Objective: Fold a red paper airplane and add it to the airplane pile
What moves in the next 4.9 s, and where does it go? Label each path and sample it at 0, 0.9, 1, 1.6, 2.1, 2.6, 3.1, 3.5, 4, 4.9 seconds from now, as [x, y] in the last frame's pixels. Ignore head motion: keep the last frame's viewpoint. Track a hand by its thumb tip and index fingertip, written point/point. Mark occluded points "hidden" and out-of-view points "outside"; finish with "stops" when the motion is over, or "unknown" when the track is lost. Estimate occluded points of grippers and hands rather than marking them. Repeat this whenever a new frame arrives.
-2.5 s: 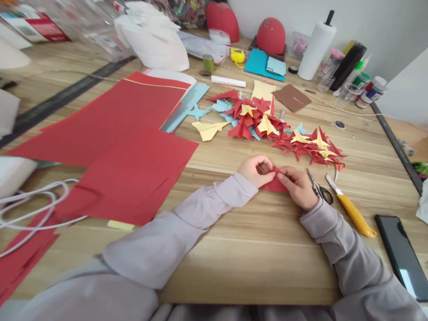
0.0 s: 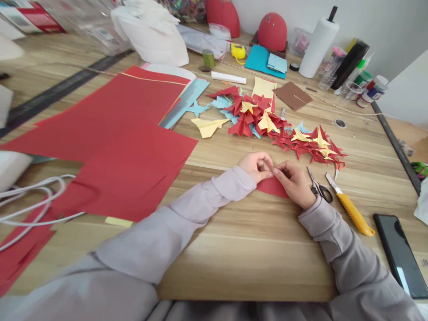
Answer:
left hand: [276, 176]/[271, 167] [276, 176]/[273, 166] [276, 178]/[272, 167] [274, 179]/[273, 169] [275, 178]/[274, 166] [273, 177]/[276, 170] [268, 176]/[277, 171] [261, 176]/[272, 171] [273, 180]/[281, 168] [270, 174]/[275, 159]
right hand: [273, 170]/[275, 175] [276, 167]/[282, 176] [276, 168]/[282, 176] [277, 167]/[282, 176] [279, 166]/[284, 175] [276, 168]/[281, 176] [279, 167]/[283, 175] [279, 165]/[284, 174] [277, 167]/[281, 175] [274, 172]/[277, 177]

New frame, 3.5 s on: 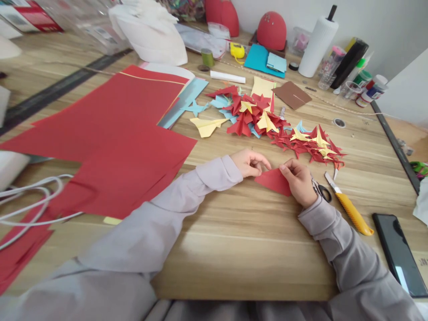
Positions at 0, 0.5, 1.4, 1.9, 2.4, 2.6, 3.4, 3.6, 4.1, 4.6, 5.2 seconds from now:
small folded red paper: [275, 181] [276, 183] [275, 179] [274, 176] [270, 183] [269, 183] [266, 186] [267, 185] [267, 186] [269, 185] [272, 176]
left hand: [260, 176]/[271, 170] [272, 179]/[280, 168] [270, 174]/[274, 159] [261, 170]/[268, 156] [278, 172]/[278, 161] [277, 171]/[277, 162] [279, 173]/[277, 166] [279, 169]/[276, 165] [280, 171]/[276, 163] [278, 167]/[273, 162] [275, 169]/[273, 157]
right hand: [278, 165]/[284, 174] [276, 167]/[281, 175] [274, 171]/[276, 176] [276, 168]/[279, 174] [270, 175]/[277, 181] [270, 176]/[276, 184] [268, 178]/[277, 187] [268, 179]/[275, 186] [268, 178]/[274, 185] [273, 173]/[278, 186] [281, 165]/[281, 178]

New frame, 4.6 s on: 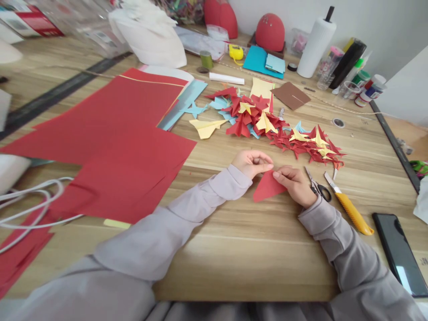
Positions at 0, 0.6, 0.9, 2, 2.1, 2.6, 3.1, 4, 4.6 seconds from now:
small folded red paper: [268, 185] [271, 176] [272, 167] [270, 181] [271, 181] [270, 182] [271, 185] stops
left hand: [277, 167]/[271, 163] [274, 169]/[272, 158] [269, 160]/[268, 154] [281, 172]/[278, 166] [280, 172]/[279, 166] [280, 177]/[279, 171] [278, 179]/[277, 173] [278, 181]/[278, 174] [276, 181]/[278, 173]
right hand: [272, 173]/[277, 186] [280, 165]/[280, 178] [276, 169]/[276, 167] [276, 171]/[275, 174] [278, 170]/[276, 175] [276, 172]/[275, 179] [274, 175]/[274, 178] [272, 176]/[274, 181] [273, 175]/[275, 181]

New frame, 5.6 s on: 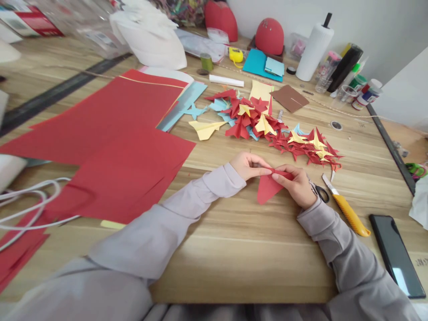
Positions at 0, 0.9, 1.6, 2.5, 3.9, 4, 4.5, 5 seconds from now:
left hand: [274, 174]/[272, 170] [277, 172]/[273, 169] [279, 173]/[273, 170] [272, 167]/[272, 167] [273, 179]/[271, 181] stops

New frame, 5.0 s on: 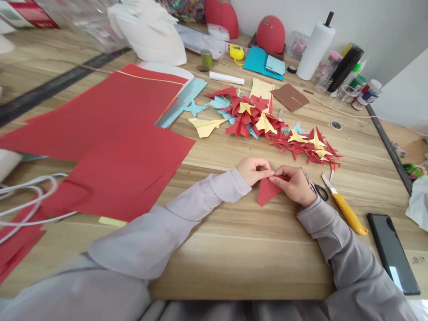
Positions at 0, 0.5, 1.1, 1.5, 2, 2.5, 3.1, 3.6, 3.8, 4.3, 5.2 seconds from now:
small folded red paper: [267, 190] [267, 183] [280, 180] [279, 184] [280, 185] [279, 182] [281, 165] [280, 157] [280, 157] [281, 157] [282, 162]
left hand: [276, 173]/[270, 176] [277, 166]/[269, 169] [278, 176]/[271, 171] [277, 177]/[272, 174] [277, 177]/[273, 173] [275, 174]/[272, 175] [275, 166]/[272, 159] [274, 169]/[275, 161] [276, 164]/[271, 163] [277, 161]/[267, 158] [279, 168]/[272, 173]
right hand: [268, 177]/[272, 181] [271, 175]/[271, 173] [286, 160]/[282, 172] [274, 170]/[276, 180] [273, 170]/[277, 182] [274, 169]/[275, 178] [274, 171]/[274, 164] [274, 171]/[281, 154] [275, 169]/[281, 154] [277, 168]/[282, 156] [276, 171]/[286, 153]

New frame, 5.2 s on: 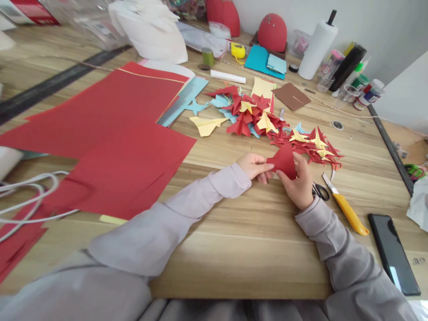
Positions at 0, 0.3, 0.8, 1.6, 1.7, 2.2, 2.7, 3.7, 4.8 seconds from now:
small folded red paper: [284, 161] [284, 163] [282, 163] [278, 159] stops
left hand: [280, 167]/[273, 173] [279, 170]/[273, 175] [279, 171]/[268, 179] [277, 176]/[271, 176] [275, 178]/[270, 177] [275, 173]/[267, 177] [274, 173]/[271, 173] [280, 177]/[274, 169] [277, 179]/[269, 171]
right hand: [277, 170]/[287, 152] [276, 172]/[285, 156] [276, 173]/[283, 157] [278, 171]/[285, 152] [277, 172]/[284, 152] [284, 166]/[293, 148] [276, 172]/[276, 171] [281, 165]/[279, 171] [277, 170]/[276, 165]

